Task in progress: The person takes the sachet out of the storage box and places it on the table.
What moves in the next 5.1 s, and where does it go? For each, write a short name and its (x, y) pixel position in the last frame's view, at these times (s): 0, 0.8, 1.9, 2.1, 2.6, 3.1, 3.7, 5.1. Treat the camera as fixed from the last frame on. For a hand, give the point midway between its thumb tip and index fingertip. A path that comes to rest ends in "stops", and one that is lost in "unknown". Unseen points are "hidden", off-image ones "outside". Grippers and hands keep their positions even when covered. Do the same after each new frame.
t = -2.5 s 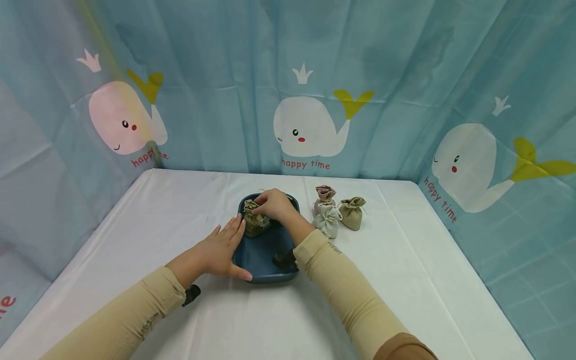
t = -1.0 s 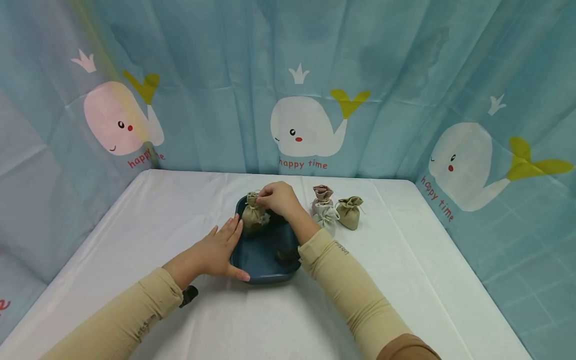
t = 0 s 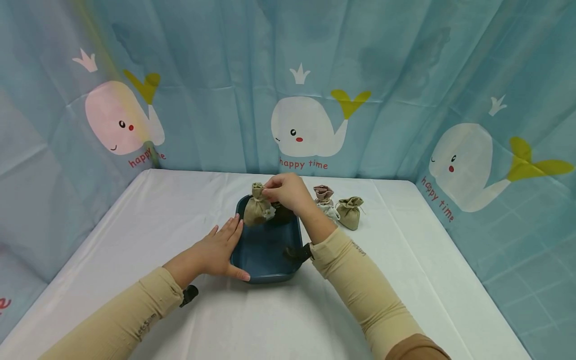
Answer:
khaki drawstring sachet: (257, 208) (286, 199) (338, 199) (345, 200) (356, 203) (357, 208) (354, 218) (348, 229)
right hand: (256, 192) (287, 181) (344, 183) (352, 184) (365, 187) (365, 195) (360, 203) (352, 217)

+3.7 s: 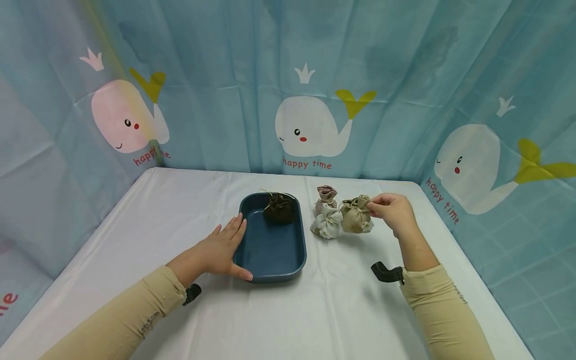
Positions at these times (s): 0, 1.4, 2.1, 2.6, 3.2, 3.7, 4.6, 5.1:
khaki drawstring sachet: (357, 219) (352, 231) stops
right hand: (364, 204) (356, 218) (358, 210) (344, 200) (312, 191) (289, 192) (278, 201) (277, 200)

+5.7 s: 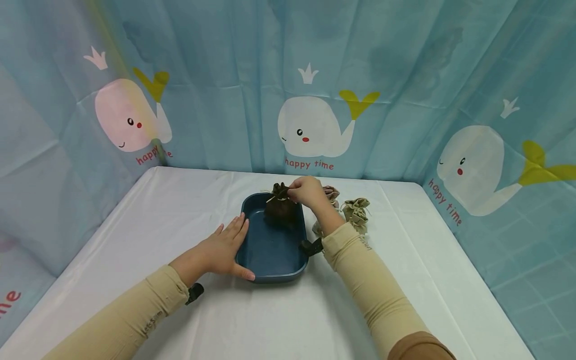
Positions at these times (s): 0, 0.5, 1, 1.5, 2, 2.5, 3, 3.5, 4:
dark brown drawstring sachet: (281, 208) (285, 202) (301, 197) (323, 203) (332, 215) (334, 233) (334, 241) (342, 248) hidden
right hand: (282, 193) (288, 186) (307, 183) (330, 187) (341, 201) (342, 219) (342, 227) (350, 233) unknown

